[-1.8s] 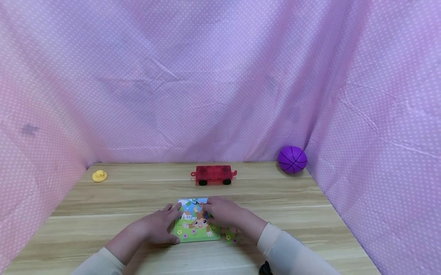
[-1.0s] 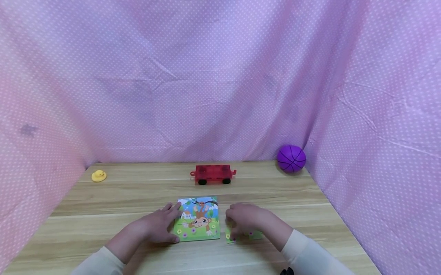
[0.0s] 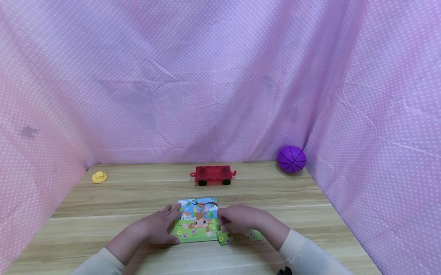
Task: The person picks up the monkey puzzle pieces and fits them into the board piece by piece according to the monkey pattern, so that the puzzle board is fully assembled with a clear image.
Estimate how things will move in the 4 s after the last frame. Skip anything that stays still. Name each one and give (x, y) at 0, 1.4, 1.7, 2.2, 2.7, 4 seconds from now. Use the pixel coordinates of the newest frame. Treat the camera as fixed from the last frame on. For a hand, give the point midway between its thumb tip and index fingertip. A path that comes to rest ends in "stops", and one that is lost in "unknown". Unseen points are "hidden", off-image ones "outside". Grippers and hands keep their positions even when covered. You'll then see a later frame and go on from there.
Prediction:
green corner puzzle piece with flowers: (224, 238) (182, 231) stops
right hand: (220, 231) (184, 235) (184, 236) (182, 238) (183, 238) (242, 222)

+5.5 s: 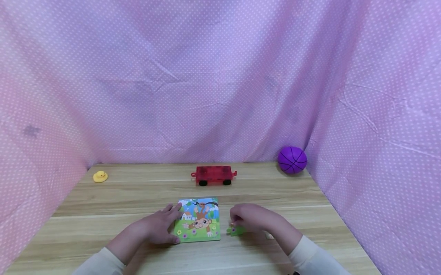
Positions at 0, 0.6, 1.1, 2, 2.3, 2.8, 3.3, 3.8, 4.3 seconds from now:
green edge puzzle piece: (236, 231) (213, 226) (199, 228) (196, 232) stops
right hand: (233, 227) (209, 223) (195, 226) (191, 235) (189, 235) (190, 236) (208, 229) (247, 220) (270, 234)

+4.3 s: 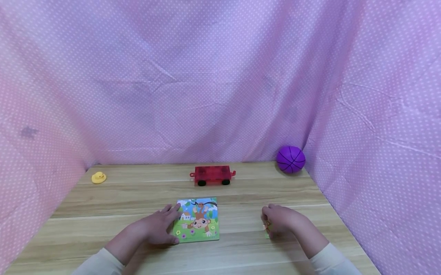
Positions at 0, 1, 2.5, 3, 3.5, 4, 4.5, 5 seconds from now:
puzzle piece with monkey ear and yellow flower: (267, 228) (258, 227) (215, 227) (212, 230) (211, 229) (210, 230) (209, 231) hidden
right hand: (269, 233) (256, 229) (216, 222) (208, 223) (205, 234) (204, 236) (205, 238) unknown

